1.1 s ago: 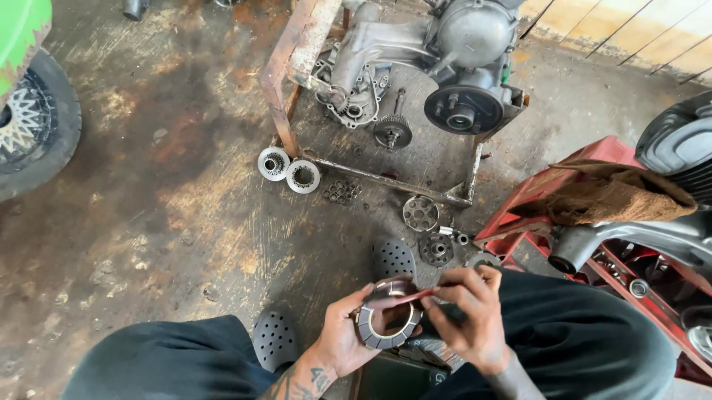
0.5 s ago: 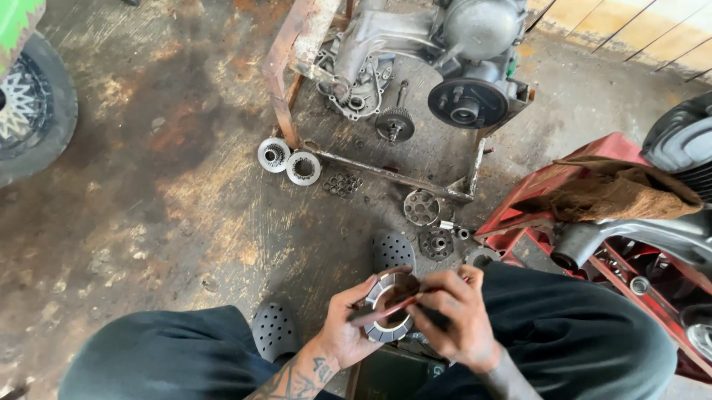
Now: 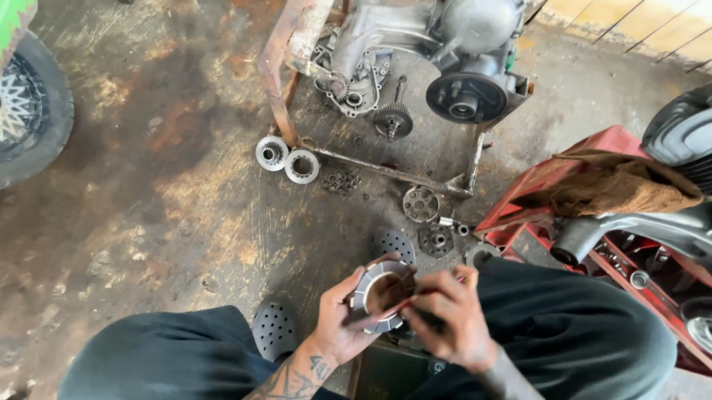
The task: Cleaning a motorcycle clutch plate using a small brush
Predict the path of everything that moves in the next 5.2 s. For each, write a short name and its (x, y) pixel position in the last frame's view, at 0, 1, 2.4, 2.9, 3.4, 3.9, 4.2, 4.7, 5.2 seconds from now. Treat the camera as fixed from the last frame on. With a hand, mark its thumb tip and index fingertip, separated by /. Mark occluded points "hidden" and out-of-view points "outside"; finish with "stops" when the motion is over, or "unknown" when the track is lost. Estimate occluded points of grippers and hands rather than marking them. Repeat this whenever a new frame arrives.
ring-shaped clutch plate: (384, 296) (353, 274) (387, 311) (383, 302) (363, 286) (343, 270) (343, 274) (351, 279) (356, 283)
small red brush: (386, 313) (405, 295) (407, 289) (389, 310) (392, 301) (393, 296) (398, 292) (412, 277) (395, 300)
left hand: (362, 269)/(397, 255) (317, 254)/(364, 236) (368, 278)/(405, 281) (362, 271)/(398, 258) (329, 254)/(371, 241) (310, 256)/(342, 233) (307, 261)/(344, 236) (318, 263)/(354, 241) (325, 261)/(366, 246)
right hand: (410, 308)/(416, 301) (426, 301)/(432, 292) (425, 295)/(434, 289) (410, 311)/(417, 302) (411, 307)/(415, 300) (406, 305)/(414, 304) (410, 302)/(418, 300) (422, 292)/(429, 288) (418, 303)/(423, 296)

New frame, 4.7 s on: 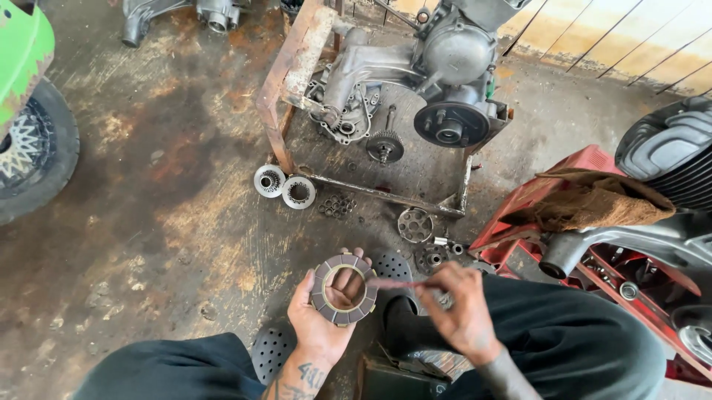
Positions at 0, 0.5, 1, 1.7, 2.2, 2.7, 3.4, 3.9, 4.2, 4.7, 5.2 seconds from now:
ring-shaped clutch plate: (344, 289) (349, 292) (364, 303) (381, 321) (379, 321) (370, 306) (333, 288) (331, 288) (331, 290) (335, 292) (351, 296)
small red brush: (403, 284) (387, 308) (412, 287) (408, 290) (400, 301) (389, 307) (369, 317) (378, 312) (382, 312) (400, 289) (419, 269)
left hand: (311, 274)/(346, 252) (318, 272)/(357, 256) (335, 276)/(376, 265) (352, 284)/(395, 285) (343, 280)/(394, 287) (327, 274)/(381, 268) (292, 273)/(330, 251) (295, 271)/(331, 248) (294, 272)/(333, 249) (299, 271)/(338, 252) (322, 268)/(356, 264)
right hand: (413, 299)/(419, 294) (409, 309)/(413, 302) (428, 293)/(434, 285) (418, 303)/(426, 296) (410, 313)/(415, 305) (399, 317)/(403, 311) (391, 321)/(397, 316) (403, 313)/(408, 307) (407, 312)/(412, 305) (418, 295)/(425, 290) (433, 282)/(444, 282)

